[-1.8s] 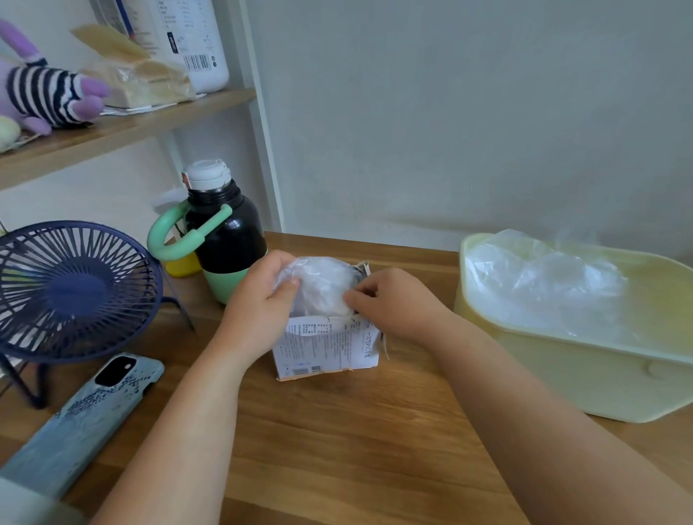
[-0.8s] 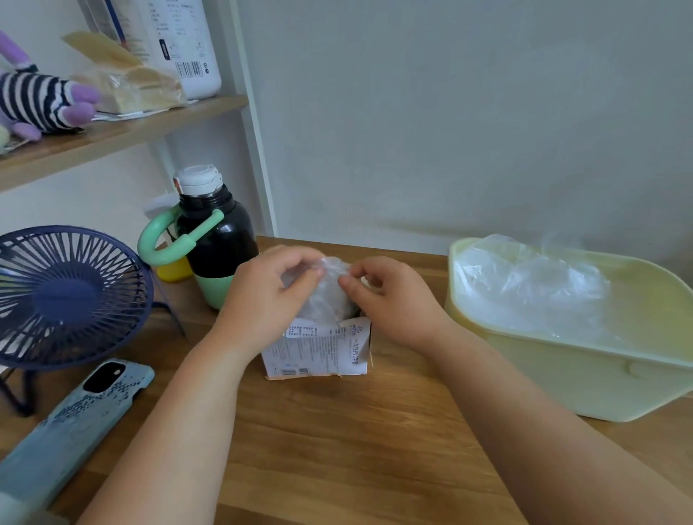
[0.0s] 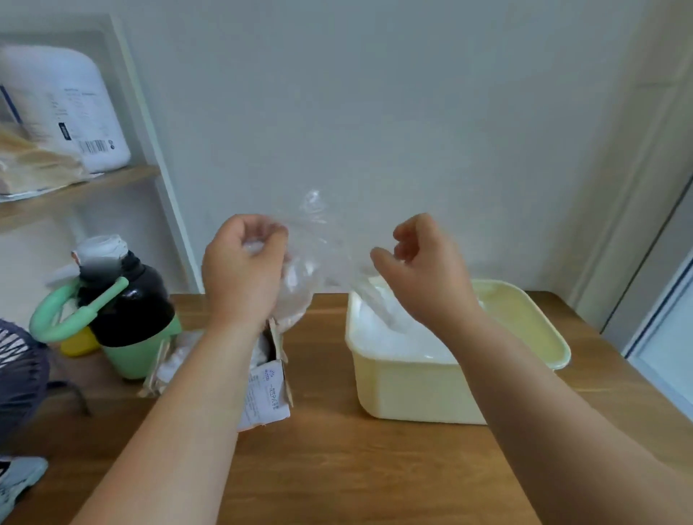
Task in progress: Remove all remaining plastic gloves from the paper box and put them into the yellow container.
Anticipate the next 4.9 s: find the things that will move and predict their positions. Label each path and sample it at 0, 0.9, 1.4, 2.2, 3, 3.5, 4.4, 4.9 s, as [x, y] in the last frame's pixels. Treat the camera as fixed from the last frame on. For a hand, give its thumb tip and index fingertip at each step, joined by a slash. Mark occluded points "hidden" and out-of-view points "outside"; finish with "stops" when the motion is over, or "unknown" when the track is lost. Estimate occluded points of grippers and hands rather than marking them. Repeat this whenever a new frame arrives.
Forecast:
white paper box: [244, 388] [244, 388] [244, 388] [244, 388] [226, 392] [213, 395] [223, 379] [223, 379]
clear plastic glove: [319, 262] [447, 329] [436, 336] hidden hidden hidden hidden hidden
clear plastic glove: hidden hidden hidden hidden [251, 349] [228, 350] [286, 272] [379, 372]
left hand: [281, 222]/[280, 219] [431, 348]/[424, 326] [420, 366]/[428, 347] [229, 330]/[235, 308] [232, 343]/[247, 333] [239, 319]/[233, 292] [280, 263]/[299, 262] [389, 241]/[416, 267]
right hand: [374, 244]/[385, 236] [479, 323]/[483, 316] [449, 360]/[442, 332] [278, 312]/[271, 305] [265, 347]/[259, 323] [234, 335]/[238, 336] [318, 255]/[332, 274] [397, 255]/[396, 236]

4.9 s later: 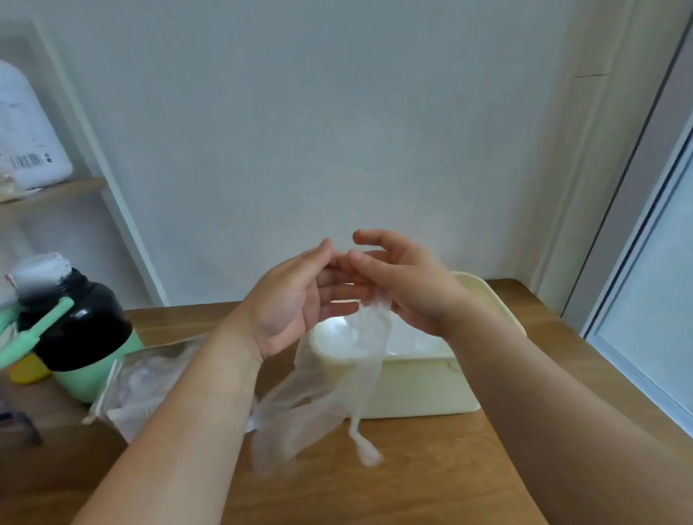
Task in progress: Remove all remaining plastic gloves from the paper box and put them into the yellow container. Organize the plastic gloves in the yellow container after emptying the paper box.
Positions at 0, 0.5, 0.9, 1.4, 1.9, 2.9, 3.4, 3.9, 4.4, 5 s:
white paper box: [141, 403] [141, 403] [141, 403] [141, 403] [141, 403] [141, 403] [172, 415] [161, 418] [164, 422] [169, 409]
clear plastic glove: [336, 373] [367, 360] [371, 333] [407, 317] [403, 317] hidden hidden hidden hidden hidden
clear plastic glove: hidden hidden hidden hidden hidden hidden [202, 366] [185, 358] [216, 303] [338, 282]
left hand: [335, 242]/[366, 266] [378, 302]/[363, 282] [404, 283]/[397, 264] [418, 349]/[400, 310] [415, 337]/[402, 305] [340, 290]/[351, 285] [196, 358]/[197, 363] [198, 347]/[199, 329] [228, 360]/[198, 306] [326, 283]/[336, 288]
right hand: [347, 255]/[347, 237] [373, 258]/[382, 225] [413, 276]/[419, 238] [440, 284]/[430, 254] [427, 349]/[412, 309] [385, 281]/[378, 260] [220, 351]/[212, 336] [203, 360]/[190, 361] [228, 278]/[235, 296] [359, 222]/[353, 239]

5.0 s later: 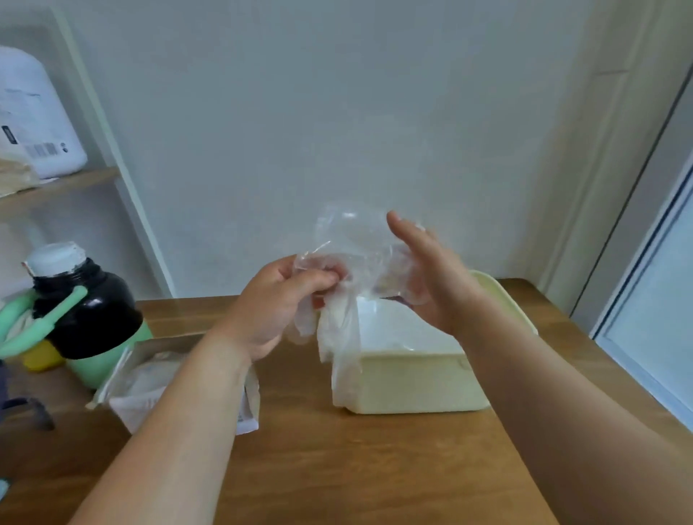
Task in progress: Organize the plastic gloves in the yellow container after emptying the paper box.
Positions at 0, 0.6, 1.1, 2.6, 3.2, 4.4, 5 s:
clear plastic glove: [352, 276] [422, 314] [415, 326] hidden hidden hidden hidden
clear plastic glove: hidden hidden hidden [201, 350] [257, 272] [415, 326] hidden
left hand: [339, 277]/[351, 281] [438, 325]/[436, 291] [420, 354]/[411, 318] [213, 341]/[211, 307] [230, 267]/[238, 268] [400, 349]/[408, 327] [296, 285]/[308, 289]
right hand: [375, 215]/[366, 233] [438, 290]/[467, 239] [424, 351]/[427, 326] [214, 332]/[219, 347] [278, 270]/[297, 270] [424, 352]/[428, 331] [351, 273]/[338, 268]

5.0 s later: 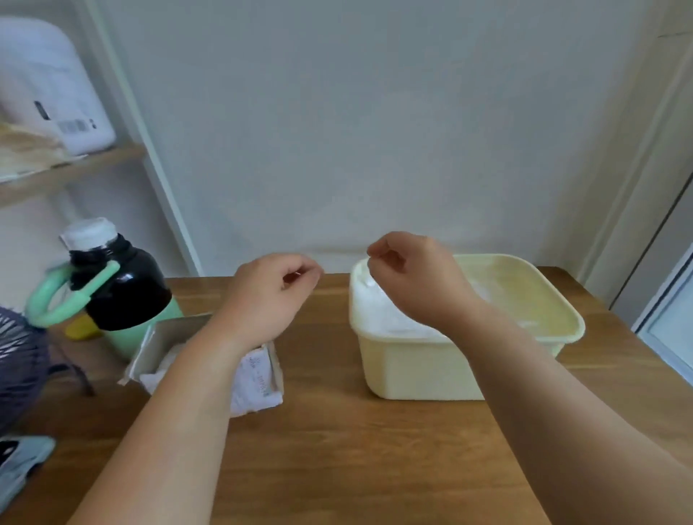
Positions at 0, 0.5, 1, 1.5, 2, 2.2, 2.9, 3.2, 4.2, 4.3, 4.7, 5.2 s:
white paper box: [222, 370] [209, 387] [206, 371] [206, 371] [206, 371] [206, 371] [206, 371] [206, 371] [205, 387] stops
clear plastic glove: hidden [240, 345] [221, 300] [295, 260] [417, 288] [450, 301] [440, 318] [430, 311] hidden hidden hidden hidden
clear plastic glove: hidden hidden hidden hidden hidden hidden hidden hidden hidden [232, 346] [222, 335] [265, 248]
left hand: [319, 266]/[331, 271] [236, 348]/[238, 364] [233, 305]/[210, 258] [275, 246]/[287, 239] [381, 214]/[377, 183] [455, 274]/[437, 259] [438, 334]/[431, 302] [406, 326]/[381, 327] [218, 323]/[228, 324] [226, 339]/[211, 372] [226, 314]/[226, 302] [271, 326]/[252, 280]
right hand: [376, 256]/[363, 250] [250, 330]/[240, 310] [236, 295]/[241, 310] [298, 238]/[323, 252] [465, 233]/[466, 215] [492, 263]/[488, 248] [470, 339]/[460, 326] [458, 336]/[463, 330] [252, 312]/[246, 302] [245, 318]/[234, 304] [237, 328]/[228, 297] [291, 211]/[294, 233]

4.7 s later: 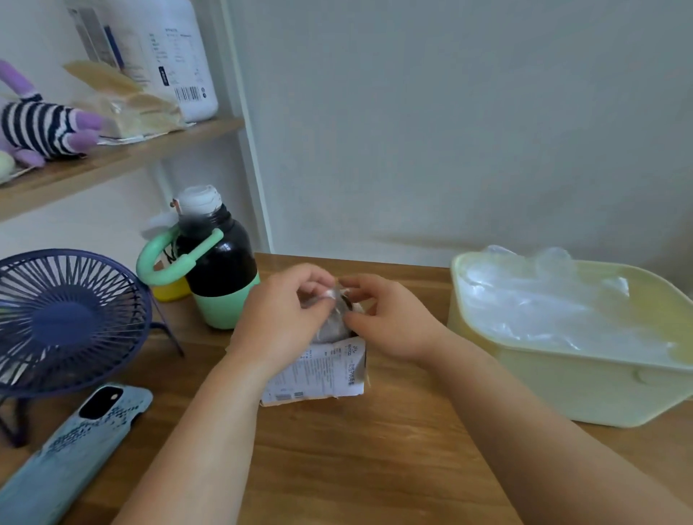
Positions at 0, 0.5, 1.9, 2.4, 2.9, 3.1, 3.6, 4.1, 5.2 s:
white paper box: [317, 363] [338, 366] [343, 343] [343, 343] [343, 343] [343, 343] [325, 362] [327, 364] [298, 344]
clear plastic glove: [332, 314] [397, 230] [563, 302] [541, 320] hidden hidden hidden hidden hidden
clear plastic glove: hidden hidden hidden hidden hidden hidden [346, 321] [375, 246] [576, 269]
left hand: [334, 294]/[341, 281] [391, 312]/[366, 262] [564, 341]/[555, 312] [538, 355]/[541, 326] [451, 261]/[463, 263] [357, 277]/[366, 277] [341, 315]/[348, 298] [377, 317]/[353, 276] [531, 242]/[549, 249]
right hand: [342, 309]/[331, 276] [431, 193]/[433, 216] [619, 301]/[596, 248] [554, 355]/[548, 318] [520, 249]/[504, 238] [413, 266]/[399, 258] [358, 314]/[342, 289] [394, 221]/[400, 236] [642, 226]/[648, 209]

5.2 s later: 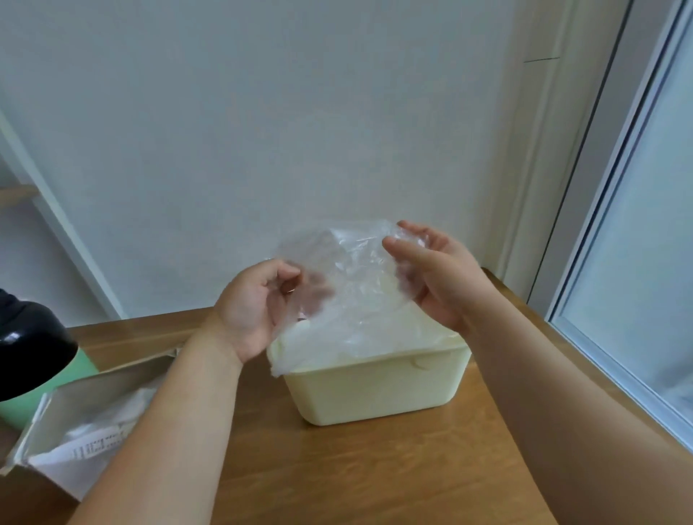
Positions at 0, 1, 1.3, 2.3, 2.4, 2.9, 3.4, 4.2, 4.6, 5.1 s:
white paper box: [87, 431] [87, 431] [87, 431] [129, 449] [130, 448] [101, 433] stops
clear plastic glove: [346, 287] [370, 327] [370, 327] hidden hidden hidden hidden hidden hidden hidden
clear plastic glove: hidden hidden hidden hidden [160, 403] [134, 349] [234, 277] [375, 307] [367, 322] [359, 317]
left hand: [304, 271]/[315, 276] [371, 340]/[387, 292] [365, 359]/[358, 320] [138, 394]/[134, 427] [150, 402]/[147, 426] [149, 360]/[112, 299] [216, 274]/[225, 277] [378, 321]/[353, 307] [357, 352]/[364, 329] [343, 350]/[336, 322]
right hand: [383, 242]/[394, 225] [377, 351]/[364, 301] [385, 349]/[380, 320] [166, 370]/[159, 351] [171, 382]/[162, 355] [153, 343]/[167, 353] [241, 281]/[261, 282] [398, 281]/[406, 296] [377, 325]/[363, 295] [383, 344]/[401, 322]

